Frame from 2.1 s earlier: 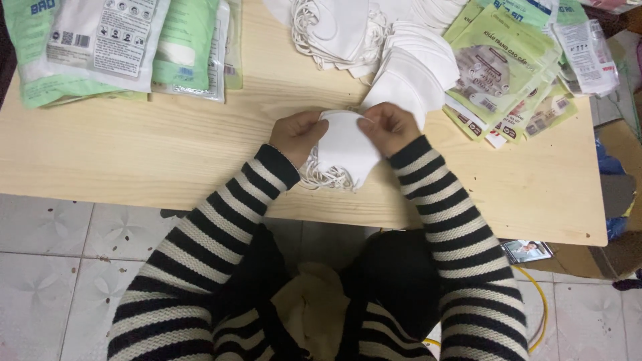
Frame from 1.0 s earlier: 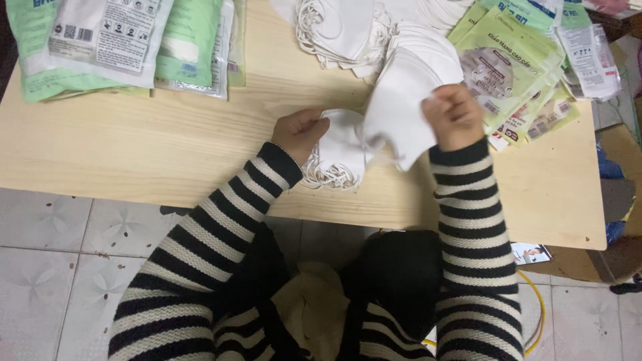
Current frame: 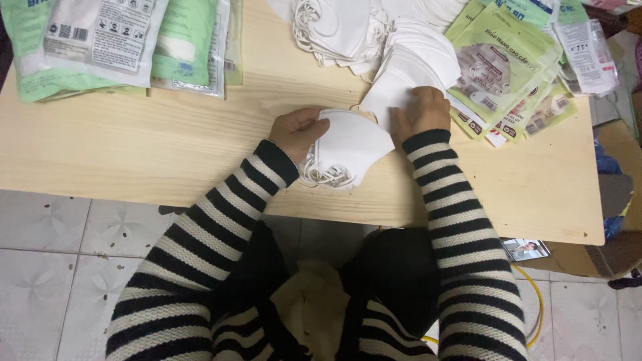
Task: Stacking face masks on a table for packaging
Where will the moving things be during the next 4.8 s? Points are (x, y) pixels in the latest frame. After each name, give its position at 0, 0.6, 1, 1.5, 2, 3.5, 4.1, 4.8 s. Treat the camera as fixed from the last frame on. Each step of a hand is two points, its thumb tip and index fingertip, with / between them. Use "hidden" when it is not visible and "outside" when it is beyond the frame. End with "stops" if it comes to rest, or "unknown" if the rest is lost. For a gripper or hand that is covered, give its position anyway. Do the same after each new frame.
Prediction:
white folded face mask: (395, 88) (411, 90) (365, 140) (352, 147) (356, 148) hidden hidden hidden
white folded face mask: hidden hidden (407, 78) (407, 78) (408, 82) (354, 143) (349, 147) (350, 149)
right hand: (397, 110)/(413, 93) (445, 76)/(449, 75) (377, 114)/(382, 108) (361, 124)/(367, 119) (419, 101)/(438, 77) (366, 134)/(372, 118) (358, 139)/(362, 126) (403, 102)/(411, 92)

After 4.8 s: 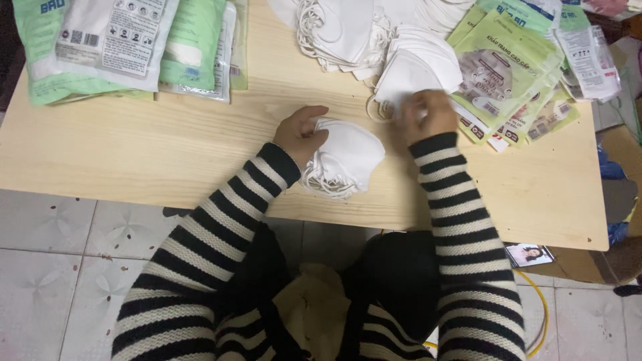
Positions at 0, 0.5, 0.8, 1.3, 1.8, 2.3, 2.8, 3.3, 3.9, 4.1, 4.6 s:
white folded face mask: (407, 82) (405, 86) (411, 89) (366, 141) (351, 151) (352, 151) hidden hidden hidden hidden hidden
white folded face mask: hidden hidden hidden (411, 77) (411, 77) (410, 87) (362, 144) (352, 150) (352, 150) (352, 150) (346, 140)
white folded face mask: hidden hidden hidden hidden hidden hidden (419, 78) (419, 78) (419, 78) (418, 79) (408, 110)
left hand: (324, 132)/(324, 110) (321, 134)/(335, 123) (320, 135)/(332, 130) (325, 126)/(329, 121) (328, 127)/(321, 125) (322, 127)/(317, 124) (318, 124)/(319, 130) (329, 128)/(322, 124) (323, 128)/(322, 134) (323, 128)/(323, 135) (329, 118)/(326, 118)
right hand: (404, 106)/(411, 97) (433, 100)/(440, 91) (441, 95)/(444, 87) (395, 123)/(396, 116) (405, 104)/(413, 94) (438, 85)/(439, 83) (382, 125)/(384, 119) (370, 125)/(373, 122) (417, 95)/(455, 60) (428, 93)/(446, 73) (424, 94)/(436, 85)

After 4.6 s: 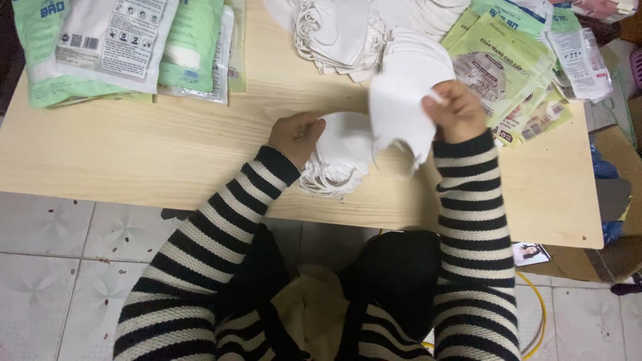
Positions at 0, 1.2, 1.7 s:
stack of white face masks: (335, 155) (326, 162) (395, 106)
white folded face mask: (404, 112) (301, 87) (323, 125)
left hand: (327, 121)/(324, 121) (260, 82)/(262, 72) (292, 101)/(296, 93)
right hand: (420, 97)/(431, 88) (331, 156)/(338, 126) (408, 109)/(440, 71)

